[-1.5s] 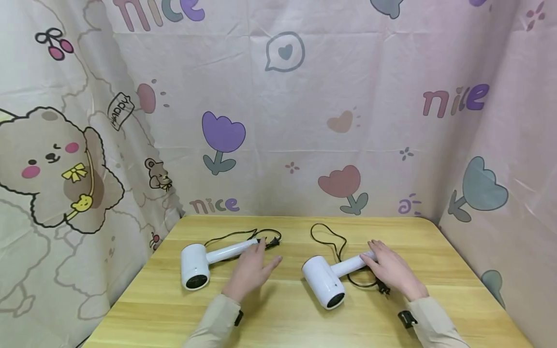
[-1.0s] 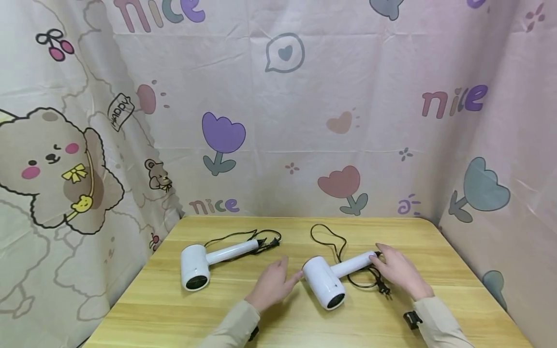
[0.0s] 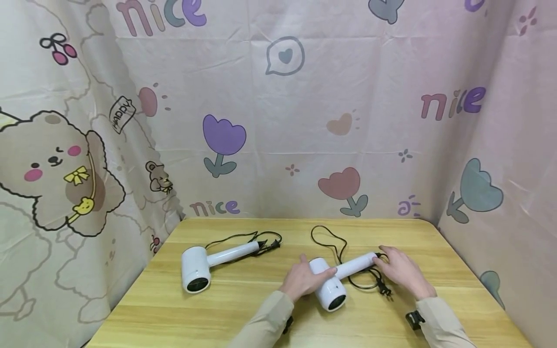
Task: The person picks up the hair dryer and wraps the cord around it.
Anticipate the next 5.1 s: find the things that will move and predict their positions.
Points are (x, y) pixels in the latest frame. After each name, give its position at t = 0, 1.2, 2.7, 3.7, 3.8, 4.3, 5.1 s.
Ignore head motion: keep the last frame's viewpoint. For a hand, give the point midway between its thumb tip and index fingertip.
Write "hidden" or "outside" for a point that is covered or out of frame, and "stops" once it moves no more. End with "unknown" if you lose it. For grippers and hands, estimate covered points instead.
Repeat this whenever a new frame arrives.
white hair dryer with black cord: (338, 273) (310, 254) (286, 229) (292, 237) (292, 238) (291, 242) (287, 237)
left hand: (312, 264) (287, 256) (261, 231) (265, 234) (266, 235) (267, 236) (261, 235)
right hand: (374, 254) (374, 251) (340, 231) (336, 233) (335, 234) (332, 235) (325, 232)

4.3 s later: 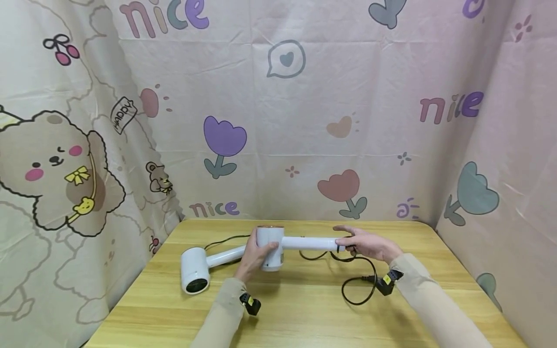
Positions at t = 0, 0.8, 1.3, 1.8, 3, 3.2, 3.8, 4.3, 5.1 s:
white hair dryer with black cord: (291, 243) (287, 238) (287, 236) (289, 239) (285, 239) (284, 236) (281, 235) (280, 234) (277, 225)
left hand: (267, 237) (261, 236) (262, 235) (264, 236) (260, 233) (259, 231) (256, 232) (255, 230) (251, 227)
right hand: (332, 236) (324, 233) (328, 234) (328, 236) (326, 235) (324, 231) (321, 231) (318, 232) (334, 244)

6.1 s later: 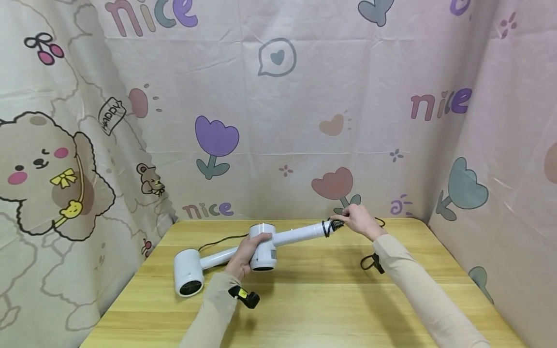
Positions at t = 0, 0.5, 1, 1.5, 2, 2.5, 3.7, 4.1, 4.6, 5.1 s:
white hair dryer with black cord: (282, 239) (284, 245) (285, 240) (280, 231) (274, 224) (273, 223) (280, 233) (289, 244) (290, 246) (286, 240)
left hand: (261, 236) (263, 236) (261, 232) (255, 226) (247, 223) (248, 224) (262, 234) (268, 241) (268, 239) (262, 231)
right hand: (338, 222) (336, 222) (333, 220) (328, 227) (325, 230) (323, 231) (335, 235) (336, 226) (332, 216) (330, 217)

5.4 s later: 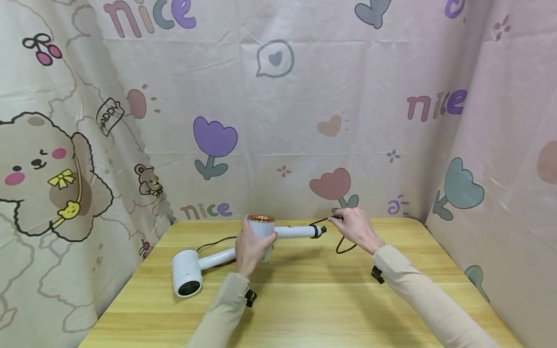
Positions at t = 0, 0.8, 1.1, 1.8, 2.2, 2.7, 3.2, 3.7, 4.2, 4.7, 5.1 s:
white hair dryer with black cord: (281, 233) (272, 224) (272, 225) (279, 228) (283, 236) (286, 243) (286, 242) (285, 240) (281, 230) (278, 222) (276, 225)
left hand: (258, 226) (246, 225) (247, 226) (260, 231) (266, 238) (265, 242) (266, 237) (263, 233) (257, 226) (254, 221) (253, 226)
right hand: (325, 221) (317, 227) (319, 224) (333, 231) (337, 222) (328, 217) (327, 209) (322, 208) (320, 209) (320, 213) (321, 220)

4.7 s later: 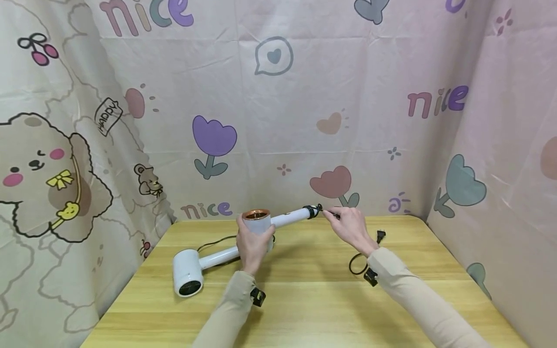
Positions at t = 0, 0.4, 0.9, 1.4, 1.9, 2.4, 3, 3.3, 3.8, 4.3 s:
white hair dryer with black cord: (278, 221) (276, 224) (275, 223) (275, 221) (284, 229) (290, 237) (291, 240) (292, 241) (288, 236) (284, 227)
left hand: (253, 221) (253, 225) (253, 226) (257, 228) (266, 233) (272, 239) (270, 235) (270, 236) (265, 230) (261, 223)
right hand: (320, 212) (321, 219) (323, 219) (334, 228) (342, 231) (337, 218) (333, 205) (328, 207) (325, 211) (324, 216)

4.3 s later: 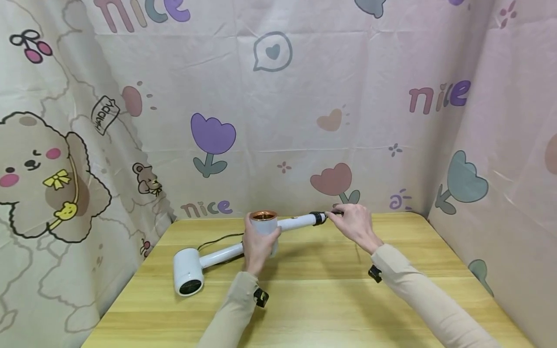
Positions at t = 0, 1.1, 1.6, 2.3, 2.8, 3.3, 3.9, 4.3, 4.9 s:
white hair dryer with black cord: (285, 225) (280, 222) (284, 228) (292, 241) (294, 242) (285, 236) (266, 225) (267, 220) (272, 216)
left hand: (261, 221) (258, 228) (265, 233) (271, 236) (269, 234) (260, 230) (241, 225) (242, 224) (253, 222)
right hand: (324, 214) (331, 228) (335, 231) (334, 220) (327, 219) (323, 223) (325, 230) (322, 237) (337, 241)

